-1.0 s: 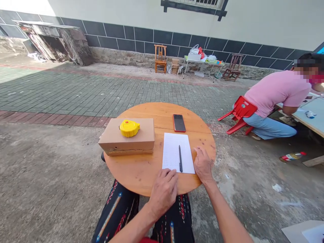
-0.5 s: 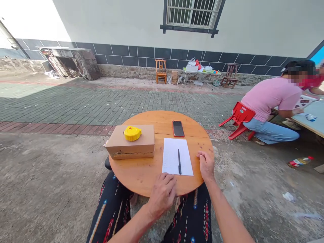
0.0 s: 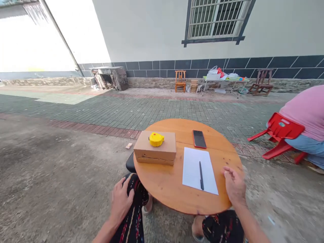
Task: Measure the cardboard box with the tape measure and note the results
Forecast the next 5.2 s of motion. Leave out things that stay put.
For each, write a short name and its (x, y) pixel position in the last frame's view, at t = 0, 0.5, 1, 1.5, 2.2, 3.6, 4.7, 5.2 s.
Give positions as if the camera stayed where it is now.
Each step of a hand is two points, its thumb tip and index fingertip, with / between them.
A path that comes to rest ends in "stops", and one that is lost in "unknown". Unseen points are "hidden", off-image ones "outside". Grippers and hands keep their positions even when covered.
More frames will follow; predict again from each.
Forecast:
yellow tape measure: (156, 140) (156, 140) (168, 137) (184, 145) (182, 156) (186, 156) (192, 137) (192, 140)
left hand: (131, 189)/(132, 180) (134, 182)/(133, 173) (128, 173)/(126, 165) (137, 151)/(141, 144) (142, 164)/(138, 154) (123, 151)/(120, 160) (138, 139)/(133, 142) (140, 139)/(135, 143)
right hand: (224, 172)/(222, 169) (159, 146)/(163, 134) (161, 135)/(167, 132) (184, 139)/(184, 140) (184, 151)/(182, 150) (180, 160)/(185, 150) (188, 137)/(189, 134) (190, 140)/(191, 137)

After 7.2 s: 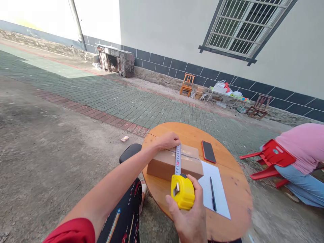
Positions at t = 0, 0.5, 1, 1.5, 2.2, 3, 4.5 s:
yellow tape measure: (182, 192) (197, 206) (207, 197) (210, 170) (196, 198) (185, 183) (190, 180)
left hand: (178, 143)/(175, 146) (186, 163)/(188, 166) (156, 164)/(152, 151) (159, 147)/(153, 150) (190, 185)/(179, 190) (176, 135)/(173, 136) (174, 134)/(172, 139)
right hand: (171, 193)/(187, 178) (189, 209)/(201, 192) (207, 202)/(209, 185) (214, 172)/(212, 165) (193, 206)/(197, 190) (181, 183)/(188, 176) (186, 182)/(194, 173)

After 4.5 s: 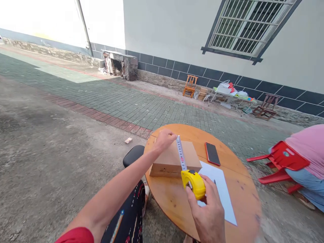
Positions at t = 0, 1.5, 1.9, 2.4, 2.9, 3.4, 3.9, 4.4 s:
brown cardboard box: (175, 160) (176, 158) (174, 150) (172, 148) stops
yellow tape measure: (193, 184) (179, 141) stops
black pen: (215, 183) (215, 183) (215, 183) (215, 183) (265, 217) outside (274, 234) (258, 216)
left hand: (177, 136)/(176, 140) (159, 149)/(157, 142) (158, 143)/(156, 137) (159, 190)/(155, 175) (169, 231)/(176, 220) outside/(227, 242) (225, 237)/(232, 228) (225, 237)/(231, 227)
right hand: (190, 185)/(198, 177) (190, 154)/(194, 143) (195, 150)/(193, 145) (231, 207)/(216, 198) (252, 211)/(242, 203) (282, 242)/(276, 240) (242, 217)/(236, 214) (234, 210)/(230, 212)

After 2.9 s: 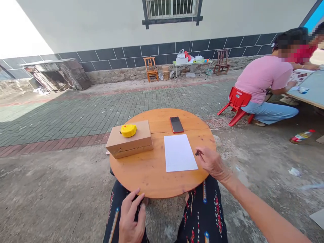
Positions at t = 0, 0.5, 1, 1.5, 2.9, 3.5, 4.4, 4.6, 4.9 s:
black pen: (198, 153) (220, 166) (204, 164) (197, 158) (193, 157) (195, 157) stops
left hand: (142, 206)/(144, 195) (178, 190)/(184, 185) (188, 182)/(191, 172) (187, 182)/(191, 172) (188, 180)/(190, 170) stops
right hand: (199, 153)/(194, 151) (211, 163)/(211, 164) (194, 161)/(191, 162) (190, 159)/(188, 163) (188, 160)/(187, 164) (190, 160)/(188, 164) stops

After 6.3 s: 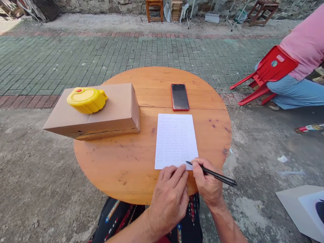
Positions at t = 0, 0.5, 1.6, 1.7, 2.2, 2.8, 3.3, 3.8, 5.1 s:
black pen: (212, 173) (212, 174) (218, 173) (219, 173) (215, 172) (216, 173) (228, 180) hidden hidden
left hand: (184, 186)/(190, 173) (183, 185)/(191, 173) (182, 186)/(191, 174) (183, 186)/(191, 175) (184, 185)/(191, 174) (184, 185)/(191, 174) (183, 186)/(191, 178) (178, 201)/(187, 197) (76, 198)/(79, 184)
right hand: (195, 161)/(191, 165) (197, 160)/(192, 163) (201, 161)/(196, 163) (199, 161)/(195, 163) (199, 161)/(195, 163) (199, 162)/(195, 165) (206, 160)/(204, 154) (200, 160)/(195, 149) (197, 147)/(191, 138)

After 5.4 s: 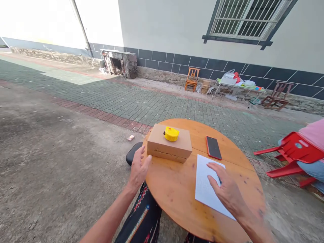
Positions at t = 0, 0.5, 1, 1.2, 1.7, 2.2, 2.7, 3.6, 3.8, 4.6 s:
brown cardboard box: (169, 144) (166, 144) (168, 156) (169, 164) (174, 166) stops
yellow tape measure: (171, 134) (171, 134) (215, 148) (212, 166) (235, 197) outside outside (216, 156) (221, 158) (224, 160)
left hand: (149, 155)/(144, 146) (152, 136)/(151, 132) (146, 164)/(145, 150) (146, 173)/(145, 160) (143, 173)/(141, 161) outside (165, 231)/(152, 238) (151, 140)/(145, 144) (153, 140)/(147, 145) (157, 141)/(149, 146)
right hand: (210, 175)/(207, 166) (165, 138)/(172, 127) (223, 146)/(216, 142) (222, 165)/(215, 160) (257, 203)/(234, 187) outside outside (214, 156)/(215, 154) (219, 157)/(219, 155) (222, 160)/(221, 158)

